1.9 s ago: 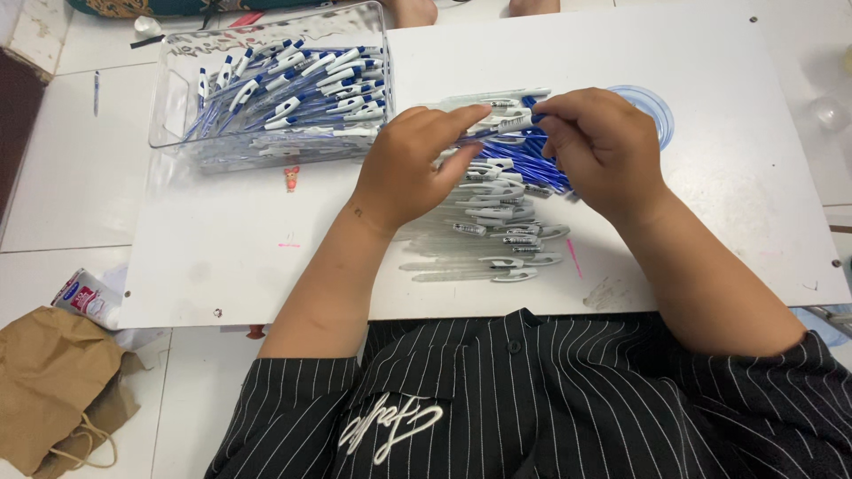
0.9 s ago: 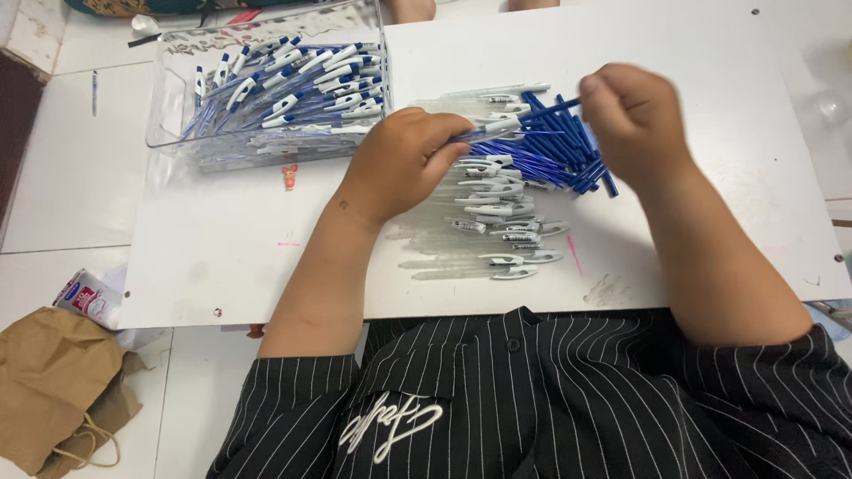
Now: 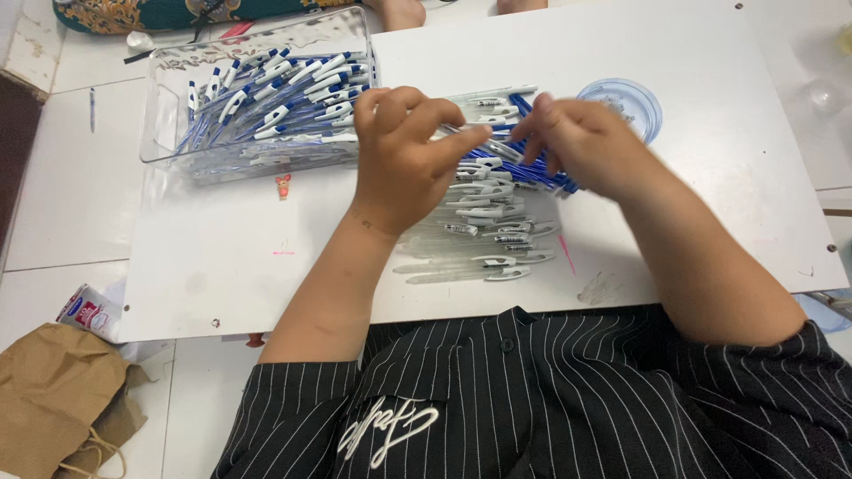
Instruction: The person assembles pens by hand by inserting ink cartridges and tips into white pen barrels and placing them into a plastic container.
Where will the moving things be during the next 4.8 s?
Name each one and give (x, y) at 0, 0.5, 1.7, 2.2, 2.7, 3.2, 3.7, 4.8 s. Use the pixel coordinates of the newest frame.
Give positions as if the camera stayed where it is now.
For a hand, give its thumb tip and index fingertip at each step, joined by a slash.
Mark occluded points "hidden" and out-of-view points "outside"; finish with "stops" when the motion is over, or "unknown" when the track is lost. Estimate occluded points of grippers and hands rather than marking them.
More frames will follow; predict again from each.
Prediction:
clear pen with white clip: (477, 140) (469, 132) (456, 126) (447, 121) (453, 164) (468, 170) (479, 184) hidden
left hand: (460, 125)/(486, 132) (451, 117)/(478, 122) (436, 133)/(447, 127) (423, 128)/(437, 124) (463, 142)/(466, 133) (481, 148)/(488, 148) (469, 186)/(471, 188) (313, 93)/(328, 94)
right hand: (537, 97)/(511, 140) (507, 137)/(524, 174) (535, 137)/(518, 136) (543, 133)/(530, 139) (522, 152)/(510, 140) (492, 158)/(482, 144) (624, 92)/(617, 90) (606, 100)/(606, 95)

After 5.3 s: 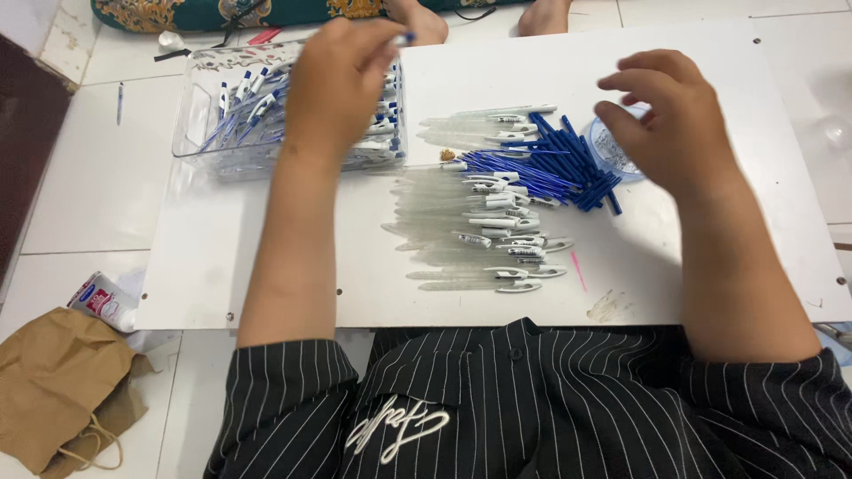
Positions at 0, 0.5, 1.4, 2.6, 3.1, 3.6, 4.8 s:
clear pen with white clip: (395, 41) (502, 149) (499, 143) (504, 150) (496, 145) (505, 140) (484, 156)
dark blue pen plunger: (410, 37) (458, 74) (540, 136) hidden hidden hidden hidden
left hand: (388, 50)/(403, 30) (502, 165)/(520, 127) (497, 157)/(512, 110) (496, 153)/(516, 137) (488, 140)/(489, 142) (472, 111)/(492, 131) (464, 140)/(489, 145)
right hand: (601, 109)/(601, 88) (554, 138)/(544, 129) (552, 120)/(554, 140) (556, 120)/(546, 138) (518, 152)/(505, 152) (526, 136)/(522, 172) (540, 144)/(533, 140)

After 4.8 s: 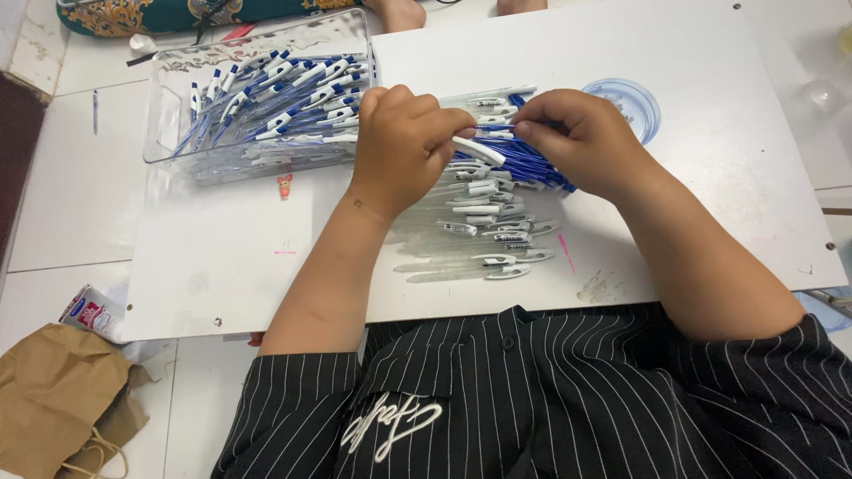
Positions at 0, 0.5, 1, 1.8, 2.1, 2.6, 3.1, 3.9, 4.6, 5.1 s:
clear pen with white clip: (466, 146) (480, 149) (458, 160) (433, 166) (433, 166) (433, 166) hidden hidden hidden hidden
clear pen with white clip: hidden hidden hidden hidden hidden (396, 105) (480, 130) (476, 120) (472, 112) (431, 111)
dark blue pen plunger: hidden hidden hidden hidden hidden (421, 102) (461, 107) (523, 115) (531, 103) (555, 109)
left hand: (443, 132)/(469, 136) (471, 148)/(489, 143) (451, 170)/(439, 178) (329, 91)/(332, 118) (301, 128)/(298, 123) (389, 75)/(379, 99) (479, 140)/(479, 115) (452, 122)/(470, 112) (440, 128)/(485, 104) (410, 120)/(454, 93)
right hand: (522, 131)/(515, 127) (510, 150)/(500, 126) (599, 99)/(599, 97) (607, 101)/(623, 97) (606, 107)/(603, 117) (534, 125)/(533, 98) (529, 128)/(523, 128) (547, 101)/(552, 112) (571, 87)/(568, 106) (578, 94)/(592, 115)

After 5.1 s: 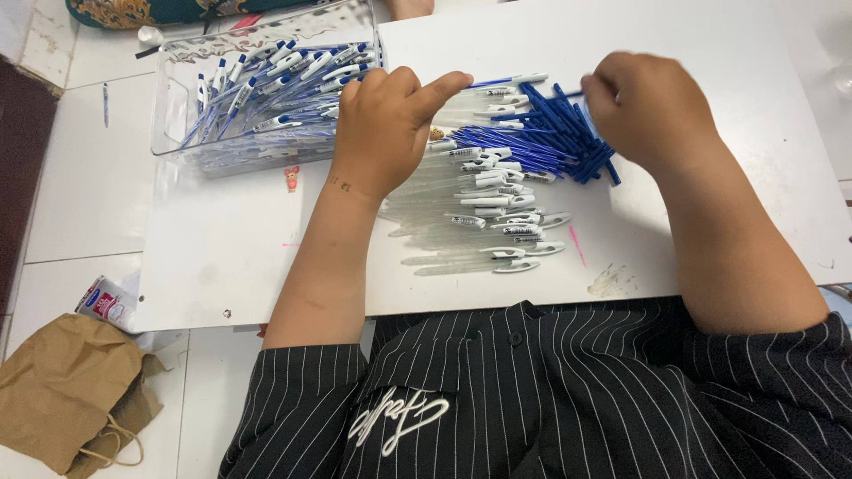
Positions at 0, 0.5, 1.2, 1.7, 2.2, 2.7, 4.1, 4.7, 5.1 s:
clear pen with white clip: (439, 97) (504, 112) (487, 116) (500, 117) (464, 149) (441, 153) hidden hidden hidden
clear pen with white clip: hidden hidden hidden hidden hidden hidden (493, 130) (490, 126) (474, 108)
dark blue pen plunger: hidden hidden hidden hidden hidden hidden (512, 131) (532, 110) (546, 97)
thin blue ink cartridge: (490, 82) (516, 118) (514, 112) hidden hidden hidden hidden hidden hidden
left hand: (418, 106)/(464, 78) (447, 125)/(497, 111) (474, 129)/(488, 91) (472, 113)/(492, 131) (472, 157)/(463, 155) (436, 98)/(415, 93) (486, 122)/(500, 100) (472, 141)/(479, 127) (460, 120)/(466, 117)
right hand: (593, 78)/(608, 101) (535, 120)/(542, 126) (536, 115)/(531, 109) (514, 109)/(503, 145) (586, 79)/(587, 93) (629, 43)/(643, 77) (516, 138)/(516, 130) (536, 125)/(541, 143) (584, 86)/(581, 129)

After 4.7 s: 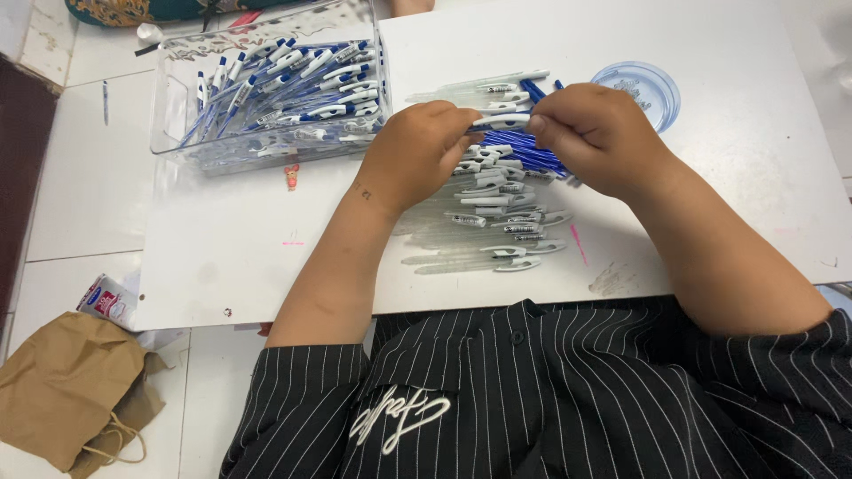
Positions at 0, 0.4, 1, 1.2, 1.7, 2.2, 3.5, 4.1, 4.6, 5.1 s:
clear pen with white clip: (490, 122) (473, 105) (483, 113) (489, 124) (490, 113) (489, 111) (488, 122) (494, 131) (483, 113) (442, 128)
dark blue pen plunger: (532, 107) (546, 93) (558, 84) (558, 88) (567, 76) (603, 52) hidden hidden hidden hidden
thin blue ink cartridge: hidden hidden (517, 101) (526, 105) (526, 98) (532, 85) (525, 113) hidden hidden hidden
left hand: (472, 138)/(478, 124) (459, 116)/(465, 113) (449, 124)/(505, 87) (448, 151)/(516, 110) (464, 143)/(512, 106) (454, 137)/(503, 106) (470, 140)/(510, 91) (487, 114)/(491, 118) (476, 103)/(471, 101) (466, 166)/(458, 163)
right hand: (536, 122)/(541, 140) (584, 82)/(581, 126) (597, 68)/(586, 99) (592, 68)/(582, 106) (610, 51)/(595, 85) (645, 32)/(632, 70) (559, 110)/(563, 118) (508, 121)/(516, 159) (528, 103)/(541, 137) (638, 51)/(636, 69)

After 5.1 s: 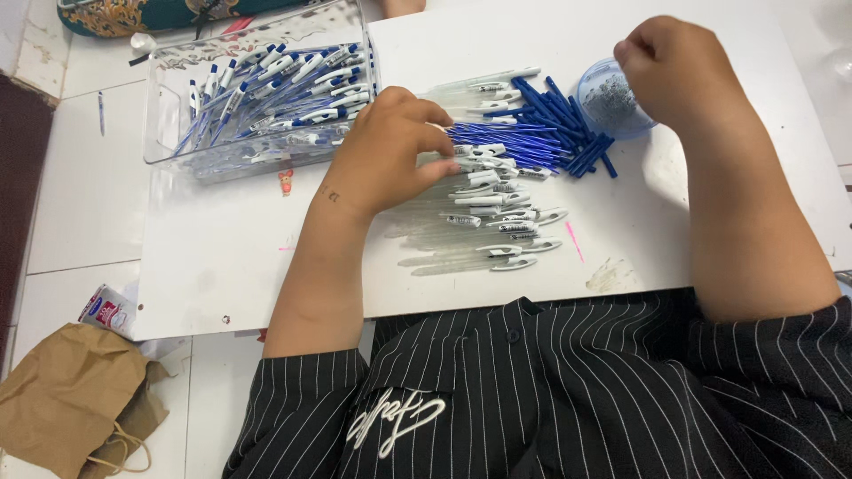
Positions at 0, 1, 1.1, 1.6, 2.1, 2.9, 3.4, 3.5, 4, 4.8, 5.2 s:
clear pen with white clip: (434, 130) (411, 139) (411, 139) (411, 139) (411, 139) hidden hidden hidden hidden hidden hidden
clear pen with white clip: hidden hidden hidden hidden (389, 112) (484, 116) (481, 109) (468, 103) (436, 80) (465, 127) (451, 100)
dark blue pen plunger: hidden hidden hidden hidden (401, 112) (488, 100) (541, 94) (549, 79) (569, 54) hidden hidden
thin blue ink cartridge: hidden hidden hidden hidden hidden hidden hidden hidden (431, 84) (469, 128) (512, 102)
left hand: (458, 168)/(450, 166) (331, 69)/(311, 126) (332, 64)/(311, 125) (357, 82)/(308, 128) (381, 76)/(386, 98) (468, 129)/(471, 118) (462, 122)/(468, 113) (449, 117)/(454, 110) (428, 96)/(423, 92) (422, 102)/(459, 107) (424, 98)/(436, 87)
right hand: (628, 47)/(627, 65) (602, 61)/(619, 74) (598, 67)/(615, 83) (585, 77)/(604, 92) (534, 96)/(548, 100) (548, 98)/(546, 104) (561, 76)/(583, 113) (589, 52)/(598, 97) (609, 49)/(595, 69) (513, 147)/(500, 123) (545, 111)/(539, 107)

